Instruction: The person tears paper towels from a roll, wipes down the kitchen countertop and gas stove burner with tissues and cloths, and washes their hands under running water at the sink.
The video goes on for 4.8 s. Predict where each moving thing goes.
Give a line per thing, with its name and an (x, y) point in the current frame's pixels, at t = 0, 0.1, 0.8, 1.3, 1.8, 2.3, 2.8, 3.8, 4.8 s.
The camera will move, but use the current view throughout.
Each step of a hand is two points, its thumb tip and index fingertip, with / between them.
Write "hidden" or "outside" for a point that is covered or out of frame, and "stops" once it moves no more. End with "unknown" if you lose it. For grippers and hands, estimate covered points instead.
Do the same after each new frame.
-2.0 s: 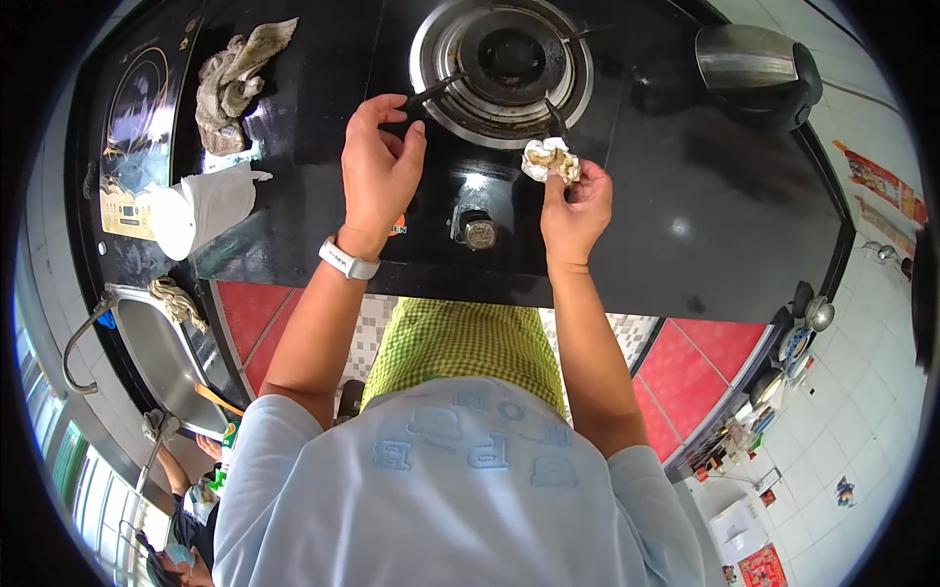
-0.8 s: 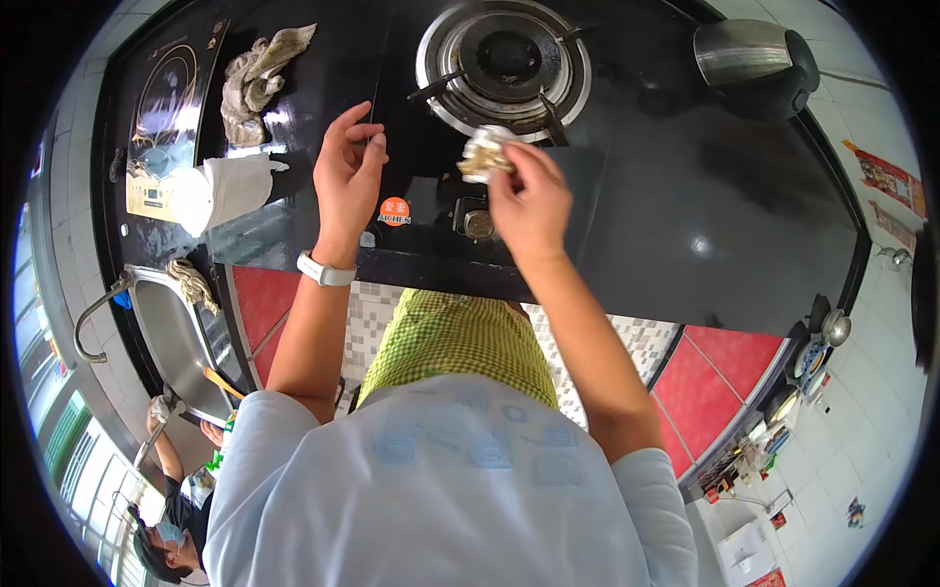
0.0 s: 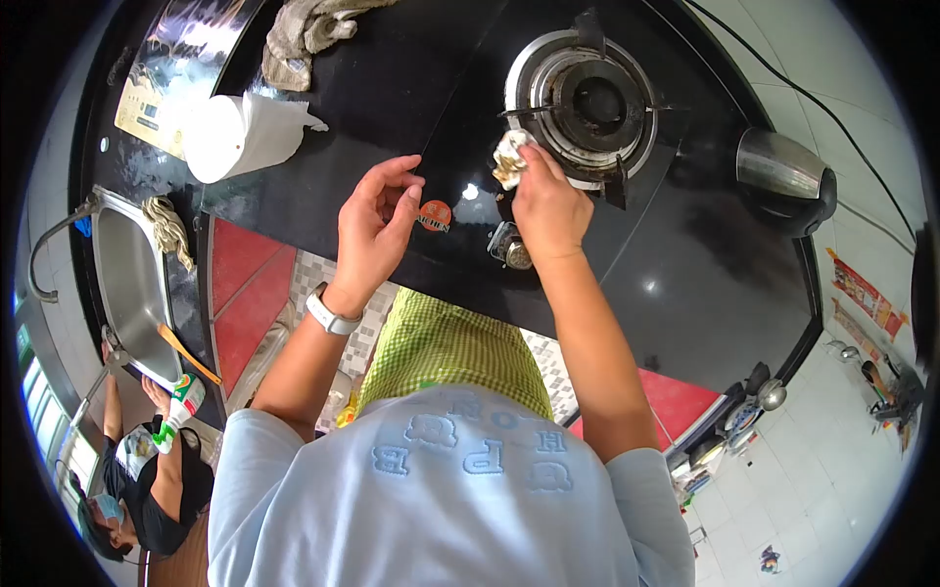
crumpled stained white paper towel: (511, 157) (533, 180) (555, 147) (611, 146) (620, 213) (583, 166) (622, 198) (513, 179) (342, 469)
left hand: (416, 185)/(416, 157) (420, 180)/(420, 154) (396, 179)/(400, 156) (385, 249)/(382, 224) (450, 431)/(442, 422) (442, 522)/(433, 517) (415, 501)/(406, 495) (246, 429)/(240, 416) (277, 467)/(279, 453)
right hand: (533, 172)/(528, 148) (555, 192)/(548, 169) (580, 146)/(570, 129) (628, 148)/(629, 135) (624, 205)/(613, 179) (571, 160)/(567, 151) (635, 193)/(629, 178) (526, 180)/(535, 164) (357, 481)/(360, 472)

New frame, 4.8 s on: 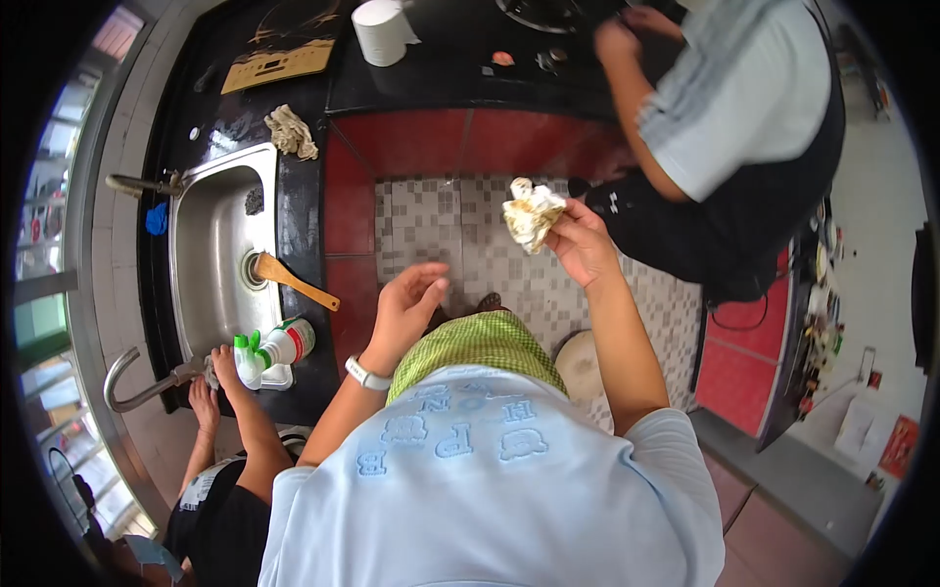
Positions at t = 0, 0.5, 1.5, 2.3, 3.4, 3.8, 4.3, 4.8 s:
crumpled stained white paper towel: (532, 214) (631, 341) (513, 482) hidden hidden hidden hidden hidden
left hand: (445, 281)/(444, 267) (625, 346)/(635, 315) (646, 456)/(636, 449) (706, 432)/(708, 427) (279, 423)/(278, 379) (225, 450)/(212, 419) (190, 409)/(182, 389) (174, 354)/(170, 338)
right hand: (554, 213)/(551, 197) (642, 357)/(641, 337) (516, 484)/(513, 481) (553, 460)/(547, 453) (340, 218)/(313, 257) (221, 251)/(218, 278) (164, 272)/(171, 274) (173, 162)/(182, 172)

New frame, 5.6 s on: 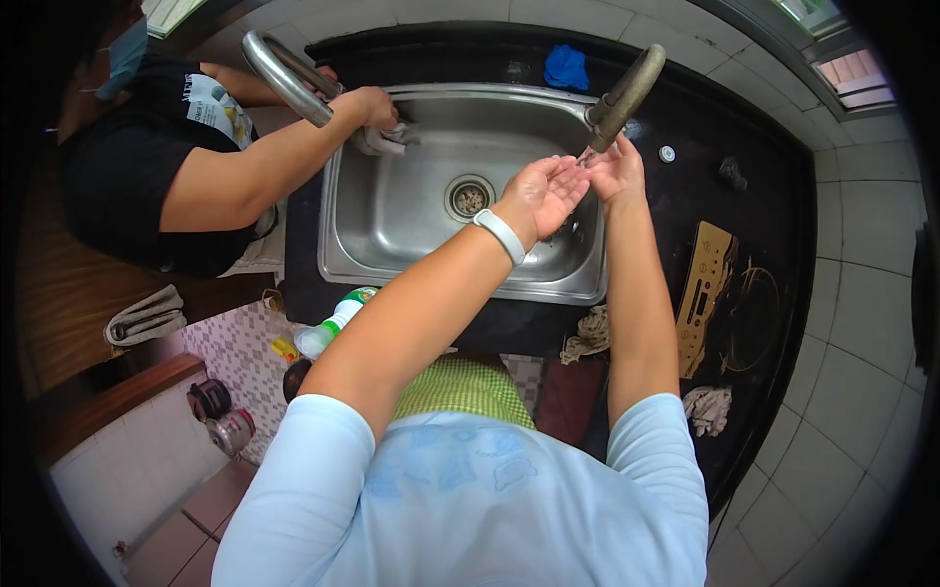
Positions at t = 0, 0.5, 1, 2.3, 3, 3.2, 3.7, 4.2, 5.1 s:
left hand: (553, 155)/(570, 159) (532, 154)/(557, 165) (552, 166)/(536, 148) (567, 198)/(574, 193) (551, 220)/(564, 205) (551, 203)/(560, 173) (557, 207)/(570, 176) (543, 160)/(569, 162) (550, 163)/(543, 163)
right hand: (613, 128)/(602, 126) (542, 168)/(525, 167) (545, 158)/(518, 157) (535, 170)/(519, 170) (572, 156)/(566, 176) (560, 157)/(540, 165) (567, 157)/(552, 168) (574, 156)/(564, 139) (512, 184)/(513, 179)

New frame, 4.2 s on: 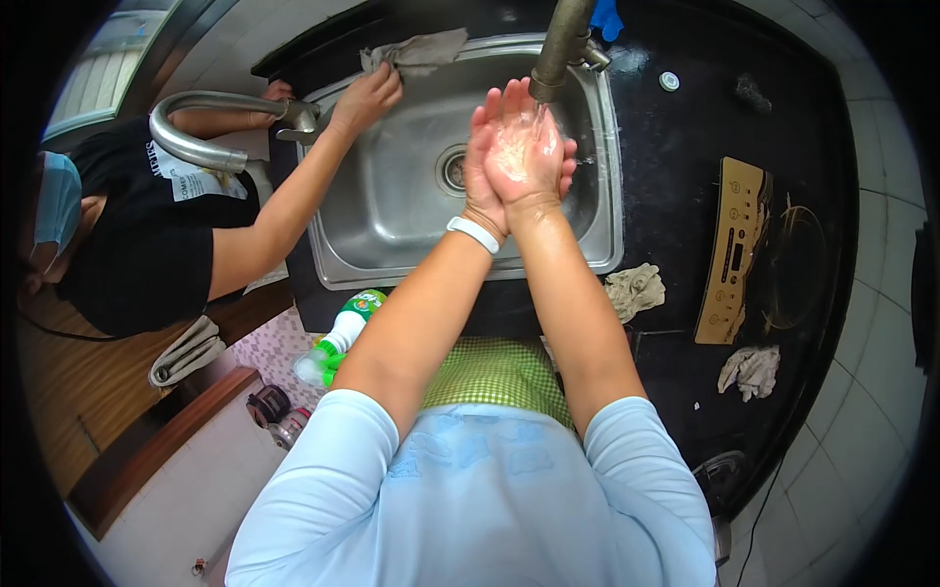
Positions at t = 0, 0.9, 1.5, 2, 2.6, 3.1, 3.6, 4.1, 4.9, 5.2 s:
tarnished gooseneck faucet with lever: (564, 44) (564, 44) (564, 44) (564, 44) (564, 44) (564, 44) (564, 44) (564, 44) (581, 25) (598, 23)
left hand: (497, 122)/(534, 115) (524, 117)/(519, 118) (540, 176)/(558, 150) (527, 171)/(544, 160) (514, 162)/(521, 156) (500, 152)/(519, 134) (499, 164)/(507, 151) (547, 114)/(536, 116) (527, 139)/(532, 142) (526, 125)/(531, 130)
right hand: (543, 104)/(525, 87) (492, 148)/(494, 141) (498, 179)/(489, 166) (509, 186)/(500, 160) (459, 197)/(444, 180) (498, 201)/(500, 196) (502, 209)/(505, 205) (512, 144)/(514, 152) (585, 55)/(564, 62) (596, 41)/(601, 41)

